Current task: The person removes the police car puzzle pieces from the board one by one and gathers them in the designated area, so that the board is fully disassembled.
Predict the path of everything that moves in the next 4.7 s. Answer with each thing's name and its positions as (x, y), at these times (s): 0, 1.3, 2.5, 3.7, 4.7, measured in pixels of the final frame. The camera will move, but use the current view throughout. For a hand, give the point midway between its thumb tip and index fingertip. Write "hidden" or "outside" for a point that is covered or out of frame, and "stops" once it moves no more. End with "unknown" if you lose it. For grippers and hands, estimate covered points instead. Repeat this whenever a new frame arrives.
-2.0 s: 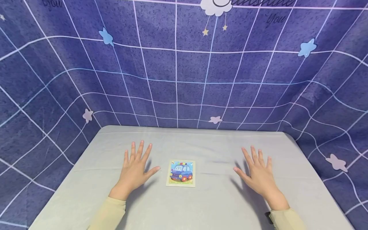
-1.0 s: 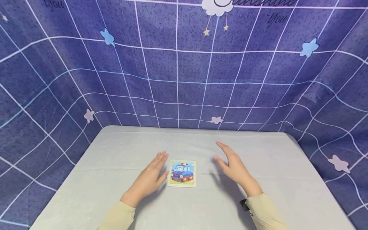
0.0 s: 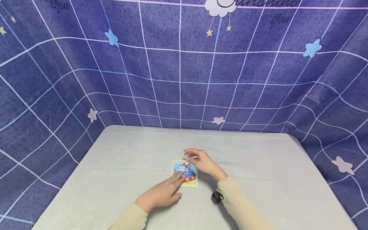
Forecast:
light blue sky corner puzzle piece: (177, 166) (178, 165) (205, 159) hidden hidden
right hand: (181, 155) (173, 164) (202, 158) (181, 164) (181, 163)

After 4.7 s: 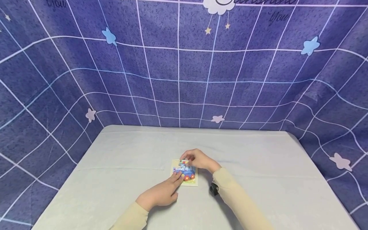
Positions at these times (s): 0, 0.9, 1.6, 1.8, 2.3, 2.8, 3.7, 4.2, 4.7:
siren lights puzzle piece: (185, 163) (214, 157) (216, 160) stops
sky and car roof corner puzzle piece: (192, 165) (192, 165) (192, 165) (192, 165) (192, 165) (192, 165) (192, 164) (198, 158) (221, 154)
right hand: (180, 163) (212, 154) (214, 159) (214, 159) (205, 156) (187, 166) (189, 163) (195, 157) (217, 152)

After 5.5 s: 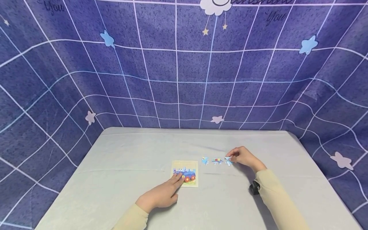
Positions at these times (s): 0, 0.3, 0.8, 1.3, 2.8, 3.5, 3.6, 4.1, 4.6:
blue car hood puzzle piece: (177, 171) (177, 171) (177, 171) (177, 171) (195, 162) (206, 170) stops
right hand: (225, 158) (226, 158) (206, 153) (176, 168) (191, 162) (203, 169) (203, 169) (198, 165) (180, 170)

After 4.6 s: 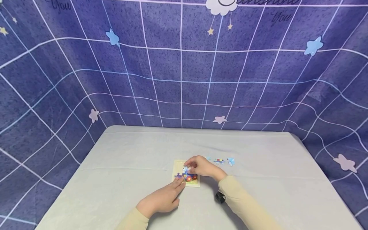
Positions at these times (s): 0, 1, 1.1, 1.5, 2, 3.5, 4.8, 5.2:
blue car windshield puzzle piece: (186, 172) (187, 170) (188, 169) (210, 162) (222, 171) hidden hidden (223, 172)
blue car side puzzle piece: (194, 172) (194, 172) (194, 172) (194, 172) (194, 172) (193, 172) (193, 171) (205, 167)
right hand: (182, 169) (184, 167) (186, 166) (208, 160) (220, 168) (191, 167) (191, 170) (203, 164)

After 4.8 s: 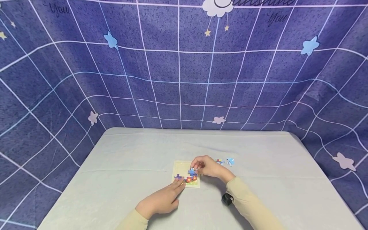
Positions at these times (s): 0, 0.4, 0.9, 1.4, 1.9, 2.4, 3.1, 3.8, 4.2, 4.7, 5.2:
blue car side puzzle piece: (193, 172) (204, 167) (231, 168) (233, 172) stops
car bumper corner puzzle piece: (178, 178) (178, 178) (178, 178) (178, 178) (178, 178) (178, 178) (178, 178) (179, 178) (179, 175) (201, 173) (209, 182)
right hand: (191, 171) (202, 165) (228, 166) (230, 170) (230, 171) (206, 162) (178, 174) (177, 176) (178, 172) (199, 169) (207, 178)

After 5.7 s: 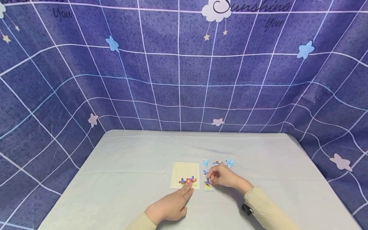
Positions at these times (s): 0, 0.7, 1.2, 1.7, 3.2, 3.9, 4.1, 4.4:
red front wheel puzzle piece: (185, 182) (185, 182) (185, 182) (185, 182) (222, 186) (222, 186) (222, 186) hidden
left hand: (186, 200) (193, 200) (193, 201) unknown
right hand: (206, 181) (188, 172) (182, 177) (181, 179) (221, 184) (216, 180) (206, 177) (191, 179)

